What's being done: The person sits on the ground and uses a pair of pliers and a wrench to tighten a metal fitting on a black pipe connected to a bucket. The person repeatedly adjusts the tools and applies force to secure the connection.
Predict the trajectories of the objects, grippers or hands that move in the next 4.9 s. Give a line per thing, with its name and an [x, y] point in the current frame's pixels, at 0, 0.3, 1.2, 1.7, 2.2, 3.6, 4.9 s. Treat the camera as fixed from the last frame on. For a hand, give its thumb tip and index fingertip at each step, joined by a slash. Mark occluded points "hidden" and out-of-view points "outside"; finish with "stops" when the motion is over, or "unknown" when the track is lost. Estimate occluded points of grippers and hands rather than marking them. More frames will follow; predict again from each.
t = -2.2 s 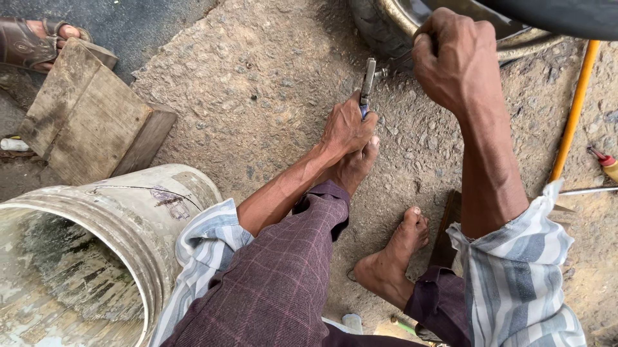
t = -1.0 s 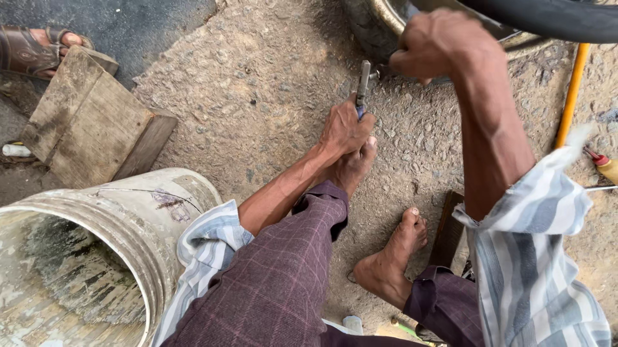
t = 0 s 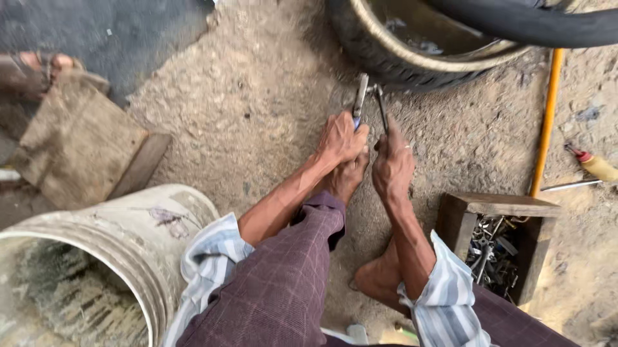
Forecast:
open-ended steel wrench: [383, 118] [387, 113] [380, 80] [385, 82] [387, 84] [391, 88] [436, 127]
small metal fitting: [372, 90] [366, 89] [360, 87] [364, 91] hidden hidden [368, 76]
left hand: [362, 124]/[352, 128] [358, 125]/[351, 127] [357, 127]/[352, 124] [363, 125]/[354, 110] [363, 130]/[351, 112] [366, 129]/[354, 117] [362, 122]/[353, 124]
right hand: [390, 135]/[392, 117] [400, 130]/[396, 129] [372, 80]/[364, 91] [375, 83]/[368, 90] [376, 87]/[368, 98] [379, 85]/[369, 97] [431, 128]/[431, 119]

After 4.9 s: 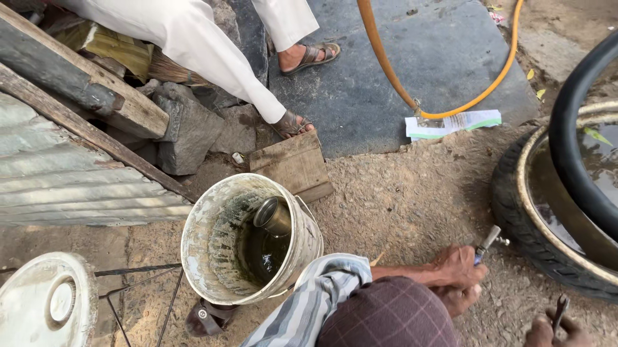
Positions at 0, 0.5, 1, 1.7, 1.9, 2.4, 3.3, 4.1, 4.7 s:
blue-handled locking pliers: [486, 244] [495, 242] [486, 255] [488, 257] [490, 258] [491, 257] [490, 255] [494, 260] [492, 261]
open-ended steel wrench: [557, 322] [521, 306] [537, 274] [533, 268] [531, 266] [533, 265] [512, 272] [546, 238] [545, 246]
small metal fitting: [503, 241] [514, 238] [505, 252] [506, 255] [508, 256] [510, 256] [506, 253] [512, 258] [511, 261]
left hand: [478, 272]/[468, 269] [491, 267]/[478, 268] [483, 277]/[474, 268] [482, 280]/[475, 268] [484, 280]/[476, 271] stops
right hand: [551, 319]/[555, 313] [533, 288]/[524, 283] [551, 286]/[550, 284] [541, 270]/[539, 275] [537, 269]/[538, 275] [539, 269]/[542, 277] [505, 294]/[521, 279] [564, 241]/[560, 247] [558, 250]/[551, 256]

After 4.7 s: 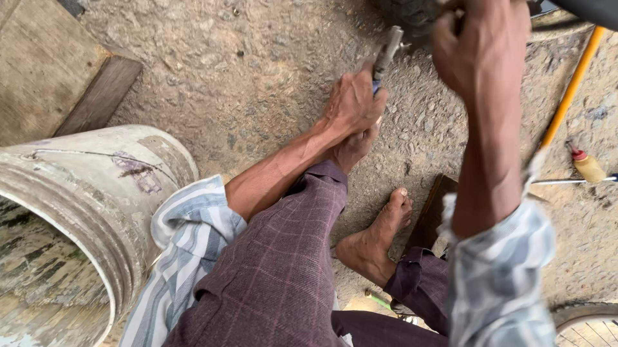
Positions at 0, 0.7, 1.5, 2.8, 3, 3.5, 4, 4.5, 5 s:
blue-handled locking pliers: [384, 57] [388, 50] [388, 53] [386, 48] [392, 48] [391, 48] [395, 48] [391, 50] [389, 52]
open-ended steel wrench: [446, 14] [490, 48] hidden [435, 66] [454, 28] [435, 23] [414, 83] [465, 30] [427, 27]
small metal fitting: [405, 46] [407, 38] [406, 42] [405, 36] [412, 37] stops
right hand: [463, 14]/[454, 27] [521, 50]/[499, 43] unknown

